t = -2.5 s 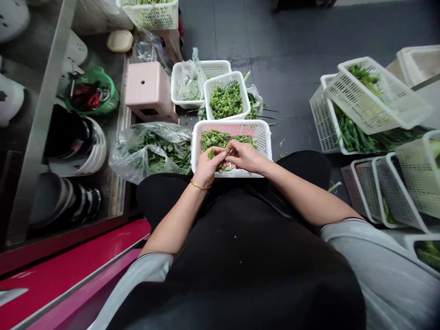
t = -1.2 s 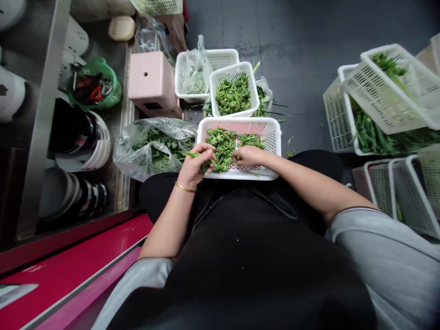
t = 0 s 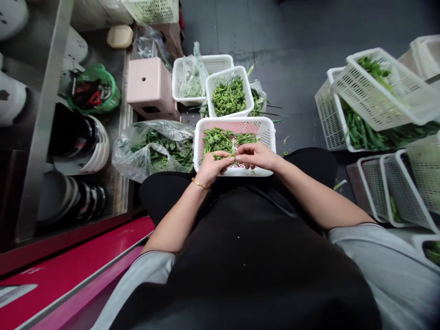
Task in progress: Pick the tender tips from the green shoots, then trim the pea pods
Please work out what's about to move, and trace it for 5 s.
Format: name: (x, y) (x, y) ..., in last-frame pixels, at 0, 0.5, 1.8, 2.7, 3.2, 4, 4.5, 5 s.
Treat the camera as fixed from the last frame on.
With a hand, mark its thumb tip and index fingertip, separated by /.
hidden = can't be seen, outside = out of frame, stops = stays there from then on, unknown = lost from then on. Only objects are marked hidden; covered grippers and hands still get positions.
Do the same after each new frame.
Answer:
bunch of green shoot tips: (219, 162) (225, 179) (219, 163) (199, 165) (211, 165) (199, 165) (205, 164) (223, 170)
left hand: (238, 158)/(233, 159) (237, 181)/(233, 183) (234, 157)/(230, 157) (203, 163)/(200, 153) (221, 155)/(220, 157) (211, 159)/(210, 162) (214, 152)/(213, 154) (231, 164)/(231, 163)
right hand: (233, 161)/(236, 161) (247, 185)/(243, 173) (233, 164)/(234, 161) (240, 160)/(240, 160) (244, 154)/(250, 156) (252, 185)/(254, 192) (235, 151)/(236, 147) (240, 161)/(238, 154)

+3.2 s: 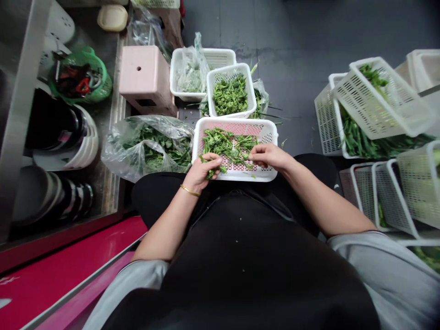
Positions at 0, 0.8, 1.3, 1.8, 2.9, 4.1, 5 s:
bunch of green shoot tips: (212, 169) (200, 170) (207, 168) (224, 175) (214, 185) (222, 193) (194, 190)
left hand: (224, 160)/(222, 160) (214, 164)/(212, 167) (216, 157)/(214, 158) (233, 170)/(233, 168) (227, 183)/(223, 182) (239, 196)/(237, 197) (206, 187)/(211, 182)
right hand: (247, 158)/(252, 160) (254, 192)/(255, 198) (236, 154)/(236, 149) (244, 167)/(242, 159) (250, 190)/(251, 203) (244, 191)/(246, 190) (264, 196)/(253, 189)

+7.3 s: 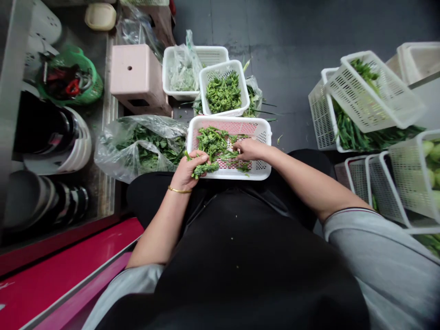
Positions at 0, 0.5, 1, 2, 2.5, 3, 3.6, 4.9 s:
bunch of green shoot tips: (202, 168) (202, 170) (202, 169) (217, 180) (217, 187) (223, 87) hidden hidden
left hand: (208, 158)/(206, 159) (207, 162)/(204, 161) (210, 160)/(206, 161) (230, 177)/(227, 172) (221, 178)/(222, 177) (229, 77)/(220, 78) (204, 152)/(203, 141) (225, 163)/(228, 160)
right hand: (238, 158)/(235, 150) (235, 167)/(232, 161) (233, 158)/(233, 158) (229, 177)/(232, 173) (235, 178)/(231, 178) (275, 187)/(272, 192) (265, 180)/(265, 182) (246, 162)/(242, 161)

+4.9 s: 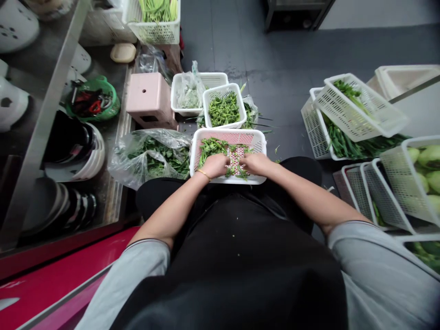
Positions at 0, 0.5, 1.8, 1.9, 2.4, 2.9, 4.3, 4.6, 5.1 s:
bunch of green shoot tips: hidden hidden (217, 171) (216, 164) (223, 176) (202, 165) (207, 166) (212, 167) (214, 165)
left hand: (226, 168)/(228, 166) (226, 169)/(228, 168) (226, 166)/(230, 159) (225, 159)/(227, 152) (232, 168)/(231, 174) (206, 156)/(204, 158) (214, 157)/(215, 155) (224, 159)/(221, 160) (226, 159)/(222, 160)
right hand: (245, 167)/(241, 166) (247, 158)/(244, 158) (232, 144)/(234, 144) (232, 146)/(235, 146) (232, 164)/(232, 164) (256, 172)/(251, 171) (229, 169)/(228, 167) (232, 159)/(231, 160) (228, 165)/(227, 164)

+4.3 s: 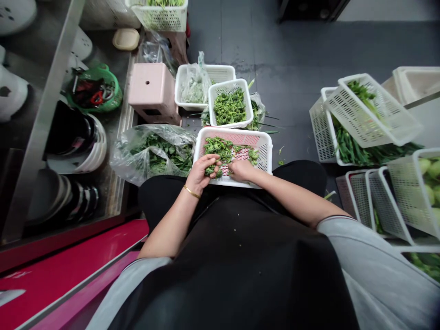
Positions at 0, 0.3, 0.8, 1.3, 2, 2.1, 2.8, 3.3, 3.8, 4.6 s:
bunch of green shoot tips: (211, 170) (216, 170) (218, 168) (211, 170) (221, 170) (226, 169) (226, 186) (201, 179) (209, 176) (226, 186)
left hand: (218, 160)/(219, 158) (228, 163)/(225, 163) (230, 163)/(226, 163) (212, 161)/(214, 160) (229, 161)/(223, 165) (233, 161)/(227, 163) (234, 183)/(228, 184) (204, 169)/(207, 176) (215, 168)/(211, 170) (237, 178)/(231, 177)
right hand: (232, 171)/(231, 169) (236, 162)/(235, 163) (232, 168)/(231, 167) (241, 168)/(241, 169) (240, 166)/(240, 159) (235, 170)/(235, 162) (247, 185)/(248, 183) (241, 202)/(241, 201) unknown

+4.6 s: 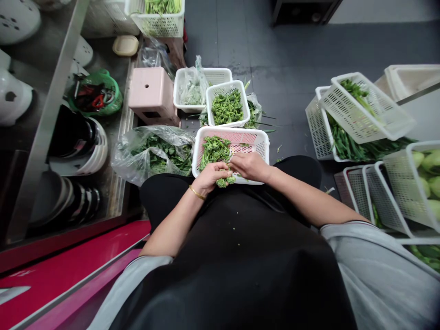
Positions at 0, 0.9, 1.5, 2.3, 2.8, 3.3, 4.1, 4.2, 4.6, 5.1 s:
bunch of green shoot tips: (224, 181) (202, 170) (219, 166) (217, 171) (217, 169) (221, 175) (222, 162) (222, 167) (212, 172) (217, 172)
left hand: (235, 173)/(229, 173) (199, 157)/(201, 165) (224, 157)/(220, 157) (225, 159)/(223, 160) (222, 157)/(220, 156) (228, 167)/(226, 163) (228, 149)/(225, 153) (233, 159)/(228, 159) (223, 162)/(222, 162) (224, 163)/(226, 160)
right hand: (233, 163)/(235, 167) (248, 167)/(247, 165) (234, 160)/(232, 161) (247, 156)/(247, 157) (234, 156)/(231, 154) (231, 161)/(234, 158) (232, 144)/(232, 150) (234, 158)/(235, 162) (248, 166)/(241, 159) (240, 159)/(241, 159)

